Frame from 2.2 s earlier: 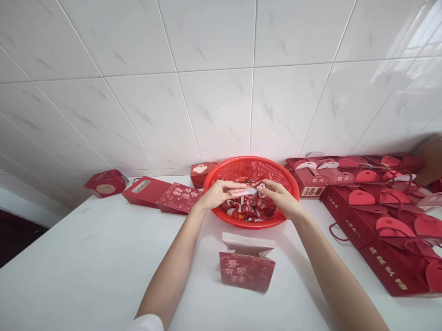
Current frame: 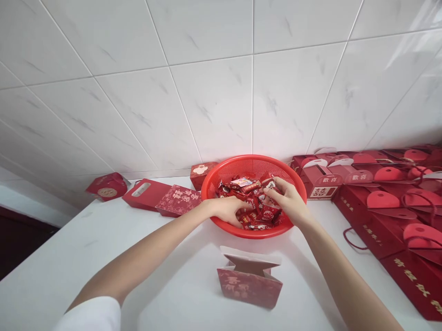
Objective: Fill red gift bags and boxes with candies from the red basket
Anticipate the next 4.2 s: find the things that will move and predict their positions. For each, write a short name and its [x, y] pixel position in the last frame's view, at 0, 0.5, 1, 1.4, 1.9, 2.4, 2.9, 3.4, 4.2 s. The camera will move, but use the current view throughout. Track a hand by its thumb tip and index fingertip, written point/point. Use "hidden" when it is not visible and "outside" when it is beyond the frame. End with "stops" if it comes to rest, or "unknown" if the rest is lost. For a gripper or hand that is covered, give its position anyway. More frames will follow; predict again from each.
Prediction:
handful of red wrapped candies: [269, 187] [268, 188] [268, 188] [268, 188] [273, 186] [275, 183] [277, 180] [276, 180] [273, 188]
red and white wrapped candy: hidden hidden hidden hidden [251, 195] [249, 179] [249, 178] [257, 181] [259, 188]
left hand: [242, 228]/[249, 219] [248, 231]/[253, 226] [253, 233]/[252, 226] [253, 231]/[255, 220] [247, 197]/[250, 204] [245, 182]/[245, 189] [245, 181]/[238, 188] [254, 185]/[253, 192] [253, 188]/[265, 185]
right hand: [263, 188]/[265, 190] [261, 189]/[266, 192] [260, 192]/[262, 192] [260, 193]/[261, 192] [266, 188]/[270, 188] [268, 186]/[272, 185] [274, 181]/[274, 182] [271, 181]/[274, 182] [262, 195]/[261, 186]

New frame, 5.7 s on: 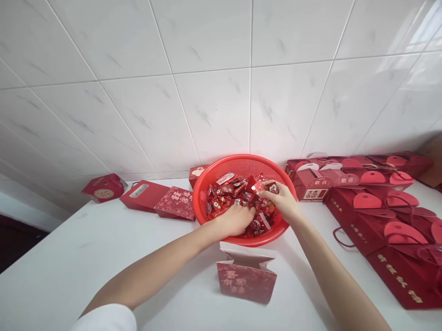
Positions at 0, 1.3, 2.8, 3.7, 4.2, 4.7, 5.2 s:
red plastic basket: [245, 199] [247, 194] [247, 190] [247, 190] [251, 191] [243, 187] [241, 187]
handful of red wrapped candies: [266, 188] [281, 191] [284, 188] [284, 174] [274, 182] [278, 176] [284, 181]
left hand: [242, 219]/[250, 216] [250, 219]/[263, 199] [263, 220]/[276, 208] [265, 225]/[277, 213] [266, 228]/[279, 218] [261, 217]/[275, 206] [252, 193]/[249, 177]
right hand: [258, 191]/[262, 187] [275, 190]/[278, 187] [279, 184]/[284, 185] [273, 159]/[277, 165] [272, 184]/[271, 182] [282, 168]/[288, 174] [288, 167]/[290, 170]

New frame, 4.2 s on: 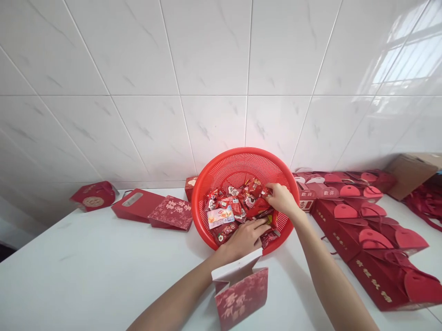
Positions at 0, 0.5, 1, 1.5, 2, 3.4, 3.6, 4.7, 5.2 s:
red plastic basket: [245, 201] [239, 197] stops
red floral gift bag: [241, 292] [241, 292] [241, 292] [241, 292] [241, 292] [242, 257] [242, 258] [241, 260] [242, 261]
handful of red wrapped candies: [267, 193] [269, 188] [275, 192] [274, 194] [265, 203] [252, 234] [251, 236] hidden hidden
left hand: [259, 238]/[271, 228] [254, 227]/[267, 216] [246, 203]/[244, 189] [239, 200]/[240, 196] [241, 208]/[242, 198] [247, 263]/[246, 231] [246, 262]/[245, 227] [245, 262]/[247, 231] [245, 258]/[246, 231]
right hand: [264, 195]/[264, 193] [273, 180]/[278, 186] [278, 180]/[280, 183] [275, 181]/[279, 184] [264, 191]/[266, 195] [257, 226]/[256, 231] [264, 231]/[257, 232] [239, 226]/[225, 213] [282, 212]/[266, 181]

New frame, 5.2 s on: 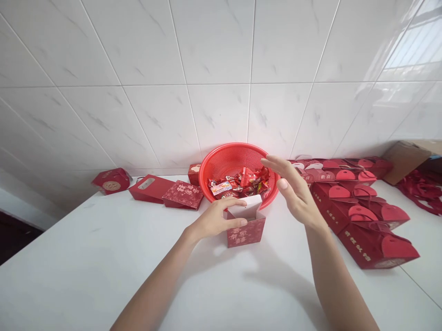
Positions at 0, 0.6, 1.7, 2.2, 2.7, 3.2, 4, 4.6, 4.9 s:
red floral gift bag: [245, 225] [251, 230] hidden hidden hidden [400, 193] stops
red floral gift bag: [184, 195] [184, 195] [184, 195] [186, 198] [177, 209] [208, 250] [245, 244] [247, 253] [247, 252]
left hand: [248, 223]/[248, 204] [242, 221]/[250, 222] [148, 187]/[147, 183] [187, 212]/[201, 191] [187, 216]/[199, 193] [184, 239]/[221, 221] [242, 225]/[235, 231] [243, 202]/[247, 198] [244, 188]/[247, 189]
right hand: [278, 178]/[266, 157] [269, 216]/[258, 209] unknown

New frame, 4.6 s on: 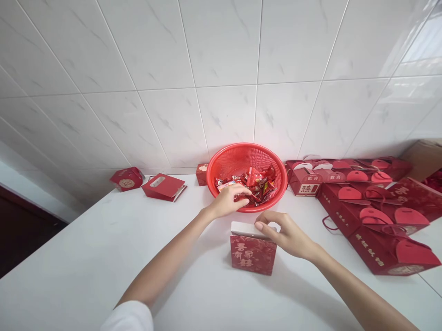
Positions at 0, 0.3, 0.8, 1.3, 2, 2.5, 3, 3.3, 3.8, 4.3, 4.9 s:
bunch of red candy packets: hidden [254, 185] [262, 176] [280, 163] [283, 164] [277, 171] [265, 178] [259, 179] [279, 171] [277, 172] [282, 174]
shiny red wrapped candy: hidden hidden hidden hidden hidden hidden hidden hidden [253, 192] [261, 173] hidden
left hand: [249, 201]/[253, 197] [250, 187]/[253, 188] [252, 186]/[253, 181] [250, 199]/[258, 199] [257, 182]/[257, 181] [254, 180]/[257, 178] [247, 177]/[245, 177] [255, 187]/[250, 183] [252, 200]/[253, 197] [258, 180]/[260, 174] [271, 186]/[267, 188]
right hand: [256, 221]/[261, 234] [270, 194]/[271, 198] [265, 172]/[270, 177] [274, 163]/[275, 162] [279, 162]/[278, 162] [272, 166]/[269, 166] [259, 174]/[261, 176] [256, 171]/[258, 177] [271, 166]/[275, 169] [273, 166]/[274, 168] [281, 165]/[285, 167]

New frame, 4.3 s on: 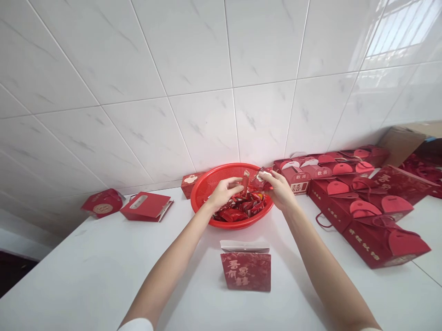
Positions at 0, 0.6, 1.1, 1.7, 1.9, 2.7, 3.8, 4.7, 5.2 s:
red candy packet with white print: hidden hidden [247, 195] [234, 192] [237, 192] hidden hidden hidden hidden
left hand: [246, 188]/[247, 181] [260, 193]/[256, 195] [242, 198]/[248, 192] [224, 190]/[231, 181] [233, 189]/[241, 187] [255, 198]/[256, 202] [237, 205]/[246, 208] [248, 205]/[254, 202] [248, 191]/[238, 197]
right hand: [258, 172]/[260, 173] [266, 170]/[271, 171] [270, 169]/[274, 170] [268, 170]/[271, 170] [267, 170]/[271, 171] [267, 171]/[273, 173] [264, 173]/[267, 173] [267, 172]/[271, 172] [268, 172]/[274, 172]

